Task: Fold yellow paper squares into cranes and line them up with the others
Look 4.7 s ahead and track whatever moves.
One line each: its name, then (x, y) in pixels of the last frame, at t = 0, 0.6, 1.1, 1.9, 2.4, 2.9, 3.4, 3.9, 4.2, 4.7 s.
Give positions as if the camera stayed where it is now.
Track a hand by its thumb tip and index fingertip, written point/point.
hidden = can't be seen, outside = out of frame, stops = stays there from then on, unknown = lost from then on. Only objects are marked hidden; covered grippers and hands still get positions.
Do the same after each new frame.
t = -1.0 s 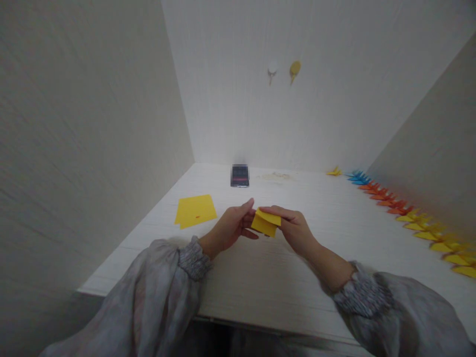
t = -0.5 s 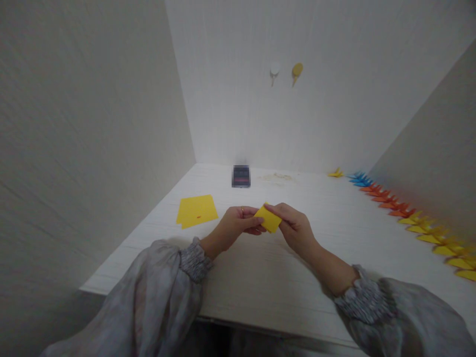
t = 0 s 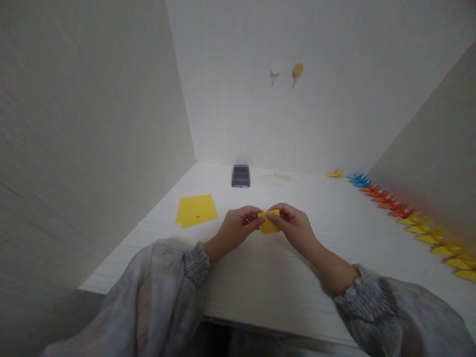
folded yellow paper: (269, 221) (269, 223) (269, 224) (271, 230) (265, 225) (265, 235) (255, 218) (260, 225) (257, 223) (264, 225)
left hand: (265, 221)/(265, 216) (264, 218)/(265, 219) (263, 218)/(265, 220) (264, 224)/(261, 227) (261, 217)/(258, 222) (264, 219)/(260, 222) (252, 207)/(249, 211) (254, 211)/(252, 215) (252, 209)/(250, 214) (258, 210)/(260, 215)
right hand: (268, 215)/(267, 214) (270, 215)/(270, 218) (270, 215)/(269, 218) (271, 213)/(270, 221) (267, 214)/(264, 220) (263, 222)/(260, 228) (276, 213)/(276, 220) (269, 215)/(267, 222) (269, 213)/(268, 210) (268, 216)/(270, 218)

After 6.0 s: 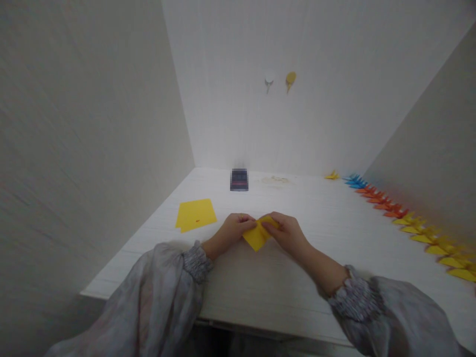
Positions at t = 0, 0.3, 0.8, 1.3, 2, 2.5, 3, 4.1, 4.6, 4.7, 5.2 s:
right hand: (263, 224)/(258, 225) (266, 223)/(260, 221) (270, 228)/(262, 228) (270, 229)/(258, 229) (259, 224)/(262, 227) (259, 224)/(262, 227) (258, 224)/(263, 228) (261, 223)/(266, 223) stops

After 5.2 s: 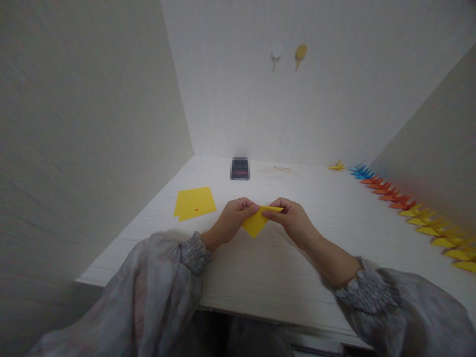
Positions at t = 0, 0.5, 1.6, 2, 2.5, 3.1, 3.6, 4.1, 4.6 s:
right hand: (263, 212)/(271, 211) (264, 210)/(268, 213) (279, 198)/(280, 200) (276, 205)/(271, 203) (277, 203)/(274, 203) (265, 212)/(265, 216) (266, 213)/(266, 215) (277, 206)/(276, 209) (264, 211)/(265, 214)

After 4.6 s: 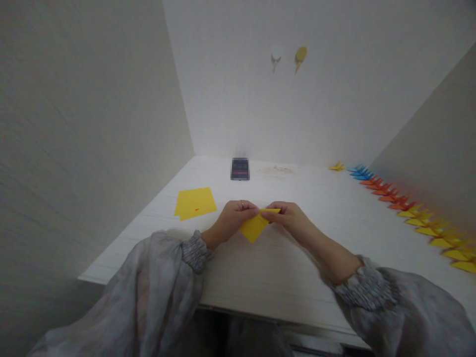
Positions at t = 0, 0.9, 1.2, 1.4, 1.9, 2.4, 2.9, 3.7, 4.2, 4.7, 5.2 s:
folded yellow paper: (255, 225) (266, 209) (266, 212) (269, 216) (265, 219) (261, 222) (261, 220) (258, 224) (259, 223) (260, 225) (257, 219)
right hand: (265, 212)/(265, 214) (269, 215)/(262, 215) (273, 216)/(266, 203) (268, 209)/(270, 199) (267, 212)/(264, 209) (274, 219)/(260, 215) (275, 219)/(259, 214) (263, 212)/(260, 218) (262, 212)/(263, 218) (262, 213)/(263, 219) (268, 212)/(268, 215)

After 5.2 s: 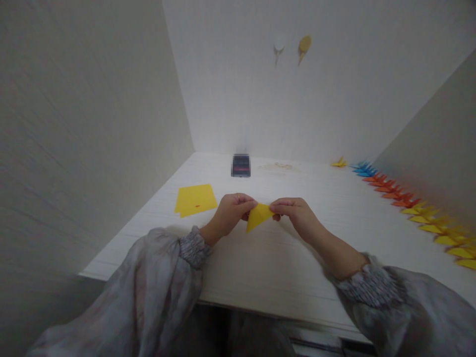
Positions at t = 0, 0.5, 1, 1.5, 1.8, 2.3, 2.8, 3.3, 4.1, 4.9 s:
folded yellow paper: (258, 215) (257, 208) (259, 226) (258, 212) (260, 203) (273, 200) (264, 198) (262, 205) stops
left hand: (259, 203)/(258, 207) (254, 198)/(252, 202) (261, 213)/(261, 216) (254, 200)/(253, 204) (255, 196)/(254, 198) (253, 192)/(254, 196) (265, 204)/(263, 203) (266, 205)/(260, 204) (265, 205)/(262, 202) (265, 206)/(258, 202)
right hand: (269, 208)/(269, 212) (285, 195)/(282, 201) (261, 213)/(263, 219) (277, 202)/(280, 208) (262, 207)/(262, 207) (273, 201)/(277, 209) (264, 209)/(261, 211) (262, 213)/(255, 211) (266, 210)/(258, 198) (266, 210)/(258, 200)

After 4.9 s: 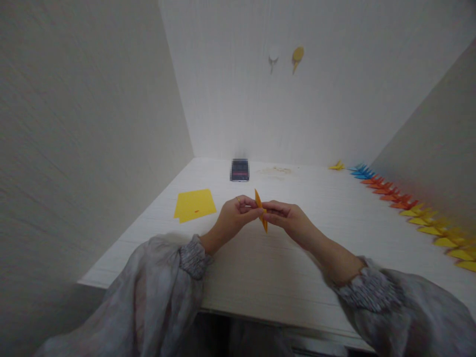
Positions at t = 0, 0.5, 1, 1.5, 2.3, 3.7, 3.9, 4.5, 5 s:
folded yellow paper: (261, 210) (263, 210) (267, 216) (267, 224) (260, 219) (260, 213) (258, 213) (270, 222) (265, 233)
left hand: (263, 211)/(257, 208) (264, 218)/(260, 203) (260, 203)/(260, 203) (263, 209)/(266, 212) (258, 205)/(259, 206) (257, 207)/(250, 199) (256, 208)/(245, 201) (267, 223)/(252, 209) (267, 225)/(257, 207)
right hand: (264, 216)/(257, 205) (263, 215)/(258, 211) (272, 215)/(260, 209) (271, 218)/(262, 214) (264, 210)/(261, 210) (273, 206)/(271, 206) (278, 199)/(275, 201) (268, 208)/(270, 213) (259, 216)/(259, 218)

